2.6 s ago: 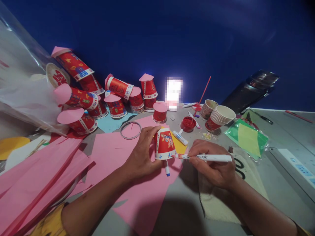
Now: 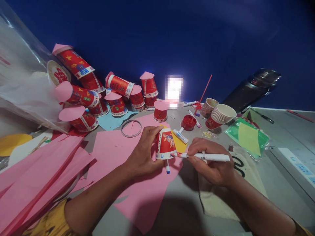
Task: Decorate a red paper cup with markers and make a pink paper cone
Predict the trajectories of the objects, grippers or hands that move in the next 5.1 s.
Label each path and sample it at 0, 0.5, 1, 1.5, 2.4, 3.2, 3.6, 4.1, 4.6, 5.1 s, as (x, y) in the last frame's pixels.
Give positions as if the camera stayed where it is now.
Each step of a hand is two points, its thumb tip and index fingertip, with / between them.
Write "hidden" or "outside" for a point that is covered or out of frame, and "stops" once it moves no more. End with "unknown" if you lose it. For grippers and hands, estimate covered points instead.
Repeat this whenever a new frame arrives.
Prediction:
left hand: (170, 157)/(167, 128) (170, 158)/(167, 128) (171, 158)/(166, 128) (171, 157)/(167, 128) (170, 157)/(166, 129) (170, 158)/(167, 130) (172, 160)/(167, 131) (172, 162)/(168, 132) (174, 164)/(169, 132) (175, 167)/(169, 133)
right hand: (192, 155)/(188, 160) (191, 157)/(188, 161) (193, 155)/(192, 158) (193, 153)/(192, 157) (189, 160)/(186, 163) (189, 160)/(186, 165) (192, 157)/(190, 162) (188, 161)/(185, 165) (190, 161)/(188, 165) (190, 160)/(190, 165)

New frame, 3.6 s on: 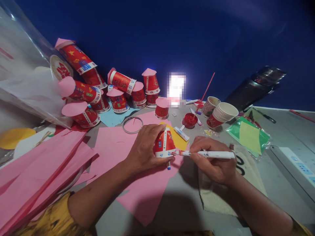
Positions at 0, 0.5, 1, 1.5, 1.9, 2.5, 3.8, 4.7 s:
white marker with red tip: (203, 154) (201, 158) (201, 157) (202, 157) (206, 152) (204, 153) (208, 153) (212, 148)
left hand: (173, 156)/(169, 127) (173, 158)/(169, 128) (175, 160)/(170, 128) (176, 164)/(170, 129) (176, 162)/(169, 128) (176, 164)/(170, 126) (175, 164)/(169, 125) (175, 161)/(165, 122)
right hand: (193, 153)/(191, 158) (189, 157)/(186, 160) (191, 157)/(189, 160) (192, 156)/(191, 161) (195, 151)/(195, 156) (195, 151)/(194, 156) (196, 153)/(196, 158) (200, 148)/(200, 152)

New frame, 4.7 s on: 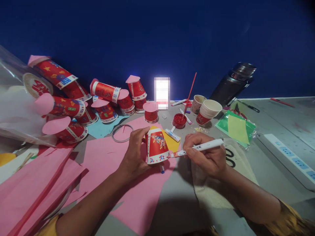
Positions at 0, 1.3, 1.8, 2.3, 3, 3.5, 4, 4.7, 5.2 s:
red paper cup with white rim: (157, 146) (156, 147) (161, 152) (158, 146) (154, 146) (155, 147) stops
white marker with red tip: (196, 148) (182, 136) (172, 137) (187, 134) (195, 155) stops
left hand: (166, 165)/(151, 127) (167, 168)/(153, 129) (169, 184)/(157, 131) (159, 162)/(155, 133) (157, 161)/(152, 133) (160, 160)/(153, 133) stops
right hand: (186, 150)/(186, 154) (170, 164)/(170, 130) (169, 176)/(164, 132) (178, 147)/(176, 125) (182, 158)/(179, 160) (179, 158)/(177, 162) (180, 157)/(178, 161) stops

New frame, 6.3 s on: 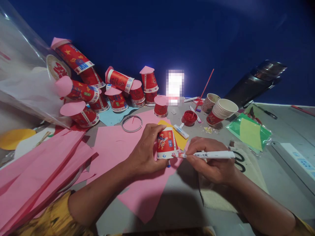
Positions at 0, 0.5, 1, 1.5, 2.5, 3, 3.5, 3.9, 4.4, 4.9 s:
white marker with red tip: (204, 155) (207, 153) (207, 152) (205, 155) (208, 150) (209, 149) (203, 156) (204, 155) (202, 157) (204, 155)
left hand: (168, 157)/(169, 128) (169, 156)/(169, 128) (171, 156)/(170, 128) (170, 156)/(170, 128) (168, 155)/(171, 128) (173, 156)/(172, 126) (175, 160)/(172, 130) stops
right hand: (189, 155)/(188, 161) (192, 153)/(192, 158) (191, 153)/(191, 158) (190, 155)/(189, 161) (192, 152)/(193, 156) (193, 149)/(193, 153) (187, 156)/(188, 161) (188, 155)/(188, 159) (185, 157)/(186, 162) (189, 154)/(188, 159)

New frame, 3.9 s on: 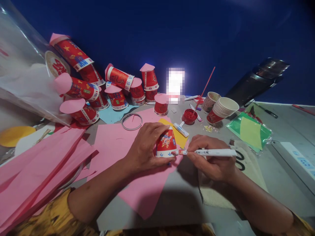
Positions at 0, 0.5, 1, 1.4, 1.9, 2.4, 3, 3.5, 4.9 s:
white marker with red tip: (204, 153) (202, 154) (204, 153) (205, 152) (202, 154) (203, 152) (203, 151) (201, 141) (210, 148)
left hand: (176, 157)/(172, 129) (176, 159)/(173, 129) (177, 159)/(174, 129) (177, 159)/(174, 128) (175, 157)/(173, 130) (177, 158)/(174, 129) (177, 159)/(174, 130) (176, 159)/(170, 122) (168, 153)/(167, 124)
right hand: (188, 153)/(188, 157) (185, 155)/(186, 159) (189, 152)/(188, 157) (190, 151)/(190, 156) (188, 154)/(187, 160) (188, 152)/(189, 158) (187, 152)/(190, 158) (185, 146)/(184, 132) (198, 148)/(192, 150)

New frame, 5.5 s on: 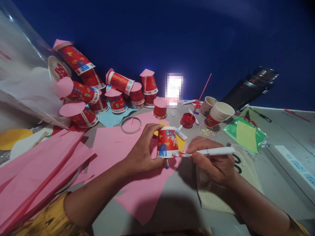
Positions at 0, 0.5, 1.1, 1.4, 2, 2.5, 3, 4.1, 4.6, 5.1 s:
white marker with red tip: (204, 153) (206, 151) (208, 149) (206, 149) (209, 148) (204, 147) (206, 147) (206, 150) (205, 150) (209, 148)
right hand: (193, 153)/(187, 155) (194, 151)/(190, 153) (197, 149)/(191, 152) (195, 149)/(190, 153) (197, 148)/(193, 153) (195, 147)/(192, 152) (196, 145)/(193, 150) (193, 150)/(189, 155) (192, 151)/(189, 155) (197, 147)/(194, 152)

